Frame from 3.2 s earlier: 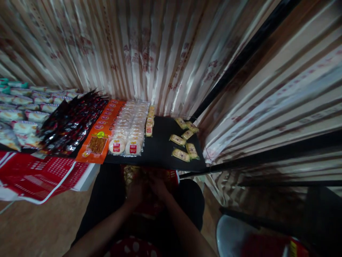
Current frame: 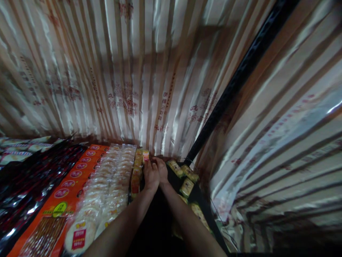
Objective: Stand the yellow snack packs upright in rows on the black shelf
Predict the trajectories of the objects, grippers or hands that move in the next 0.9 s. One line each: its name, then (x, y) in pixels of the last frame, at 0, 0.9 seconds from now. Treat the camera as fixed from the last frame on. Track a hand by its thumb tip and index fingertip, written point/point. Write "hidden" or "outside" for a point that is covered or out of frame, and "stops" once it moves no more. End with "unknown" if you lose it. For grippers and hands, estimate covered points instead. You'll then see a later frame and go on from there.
yellow snack pack: (175, 168) (168, 177)
left hand: (153, 164)/(151, 161) (162, 181)/(159, 169)
right hand: (157, 165)/(155, 159) (168, 174)/(164, 174)

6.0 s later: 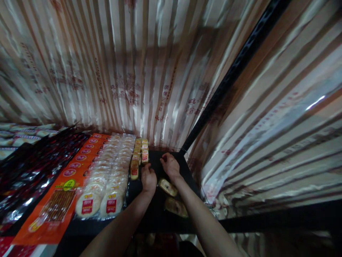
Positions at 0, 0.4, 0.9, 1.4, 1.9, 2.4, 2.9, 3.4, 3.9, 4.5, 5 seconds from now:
yellow snack pack: (174, 175) (175, 180) (158, 166) (152, 167) (156, 171) (152, 161) (145, 158) (144, 158) (144, 161) stops
yellow snack pack: (168, 188) (168, 188) (168, 188) (168, 188) (168, 188) (168, 188) (167, 187) (165, 186) (164, 186) (158, 179) (152, 175)
right hand: (161, 159)/(162, 158) (169, 171)/(172, 169) (162, 160)/(160, 156) (155, 160)/(156, 164) (160, 173)/(159, 169) (153, 166)/(153, 166) (149, 164)/(148, 161) (149, 165)/(148, 162) (163, 192)/(164, 180) (158, 169)/(157, 176) (153, 174)/(154, 173)

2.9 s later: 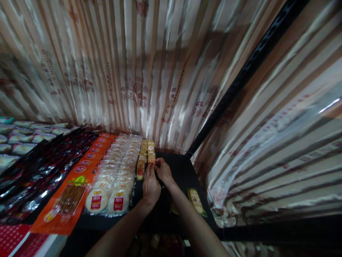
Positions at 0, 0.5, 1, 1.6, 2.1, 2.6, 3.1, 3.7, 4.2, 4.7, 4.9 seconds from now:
yellow snack pack: (172, 189) (171, 188) (170, 187) (164, 181) (158, 176) (151, 169) stops
yellow snack pack: (174, 208) (174, 208) (174, 208) (174, 208) (174, 208) (174, 208) (174, 208) (180, 211) (176, 210) (161, 196) (160, 195)
left hand: (152, 179)/(155, 165) (152, 178)/(155, 165) (158, 189)/(161, 178) (159, 184)/(158, 177) (155, 184)/(154, 178) (152, 185)/(152, 175) (151, 184)/(153, 173) (165, 204)/(171, 198) (164, 198)/(166, 193) (154, 190)/(156, 189) (154, 194)/(153, 194)
right hand: (154, 165)/(154, 162) (154, 166)/(153, 163) (169, 194)/(170, 182) (164, 171)/(163, 177) (159, 175)/(160, 174) (153, 170)/(153, 166) (153, 169)/(154, 170) (177, 212)/(174, 201) (170, 202)/(168, 193) (164, 203)/(163, 195) (165, 193)/(168, 185)

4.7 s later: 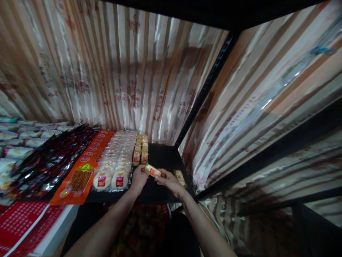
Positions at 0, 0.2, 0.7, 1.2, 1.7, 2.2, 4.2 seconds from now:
yellow snack pack: (153, 171) (152, 171) (146, 166) (150, 161) (158, 146) (152, 142) (150, 140)
left hand: (148, 170)/(150, 169) (148, 173)/(147, 173) (145, 179)/(147, 180) (149, 172)/(151, 166) unknown
right hand: (155, 175)/(155, 172) (156, 170)/(159, 167) (147, 163)/(147, 159) (152, 158)/(153, 152) (159, 143)/(160, 141) (153, 139)/(155, 139) (177, 177)/(177, 170)

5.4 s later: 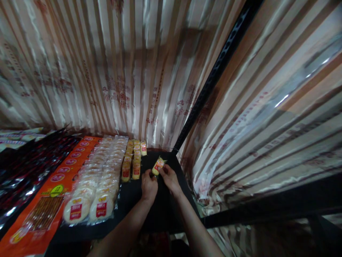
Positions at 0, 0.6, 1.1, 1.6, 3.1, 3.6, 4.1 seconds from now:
yellow snack pack: (158, 166) (145, 153) (144, 151) stops
left hand: (153, 178)/(152, 170) (151, 172)/(148, 159) (151, 168)/(148, 158) unknown
right hand: (159, 167)/(158, 169) (147, 153)/(148, 150) (145, 154)/(145, 149) (144, 155)/(146, 150) (101, 254)/(94, 247) outside outside

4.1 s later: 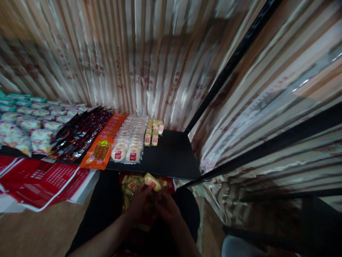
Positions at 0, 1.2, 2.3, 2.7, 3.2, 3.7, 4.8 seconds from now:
yellow snack pack: (152, 183) (168, 153) (163, 133) stops
left hand: (151, 187)/(153, 186) (164, 155)/(166, 151) (166, 140)/(164, 136) (167, 140)/(164, 135) (169, 136)/(168, 134) (168, 140)/(166, 137) (138, 184)/(140, 179)
right hand: (158, 191)/(160, 191) (169, 155)/(168, 154) (164, 135)/(164, 133) (163, 134)/(163, 130) (162, 133)/(163, 128) (166, 139)/(166, 134) (146, 182)/(142, 178)

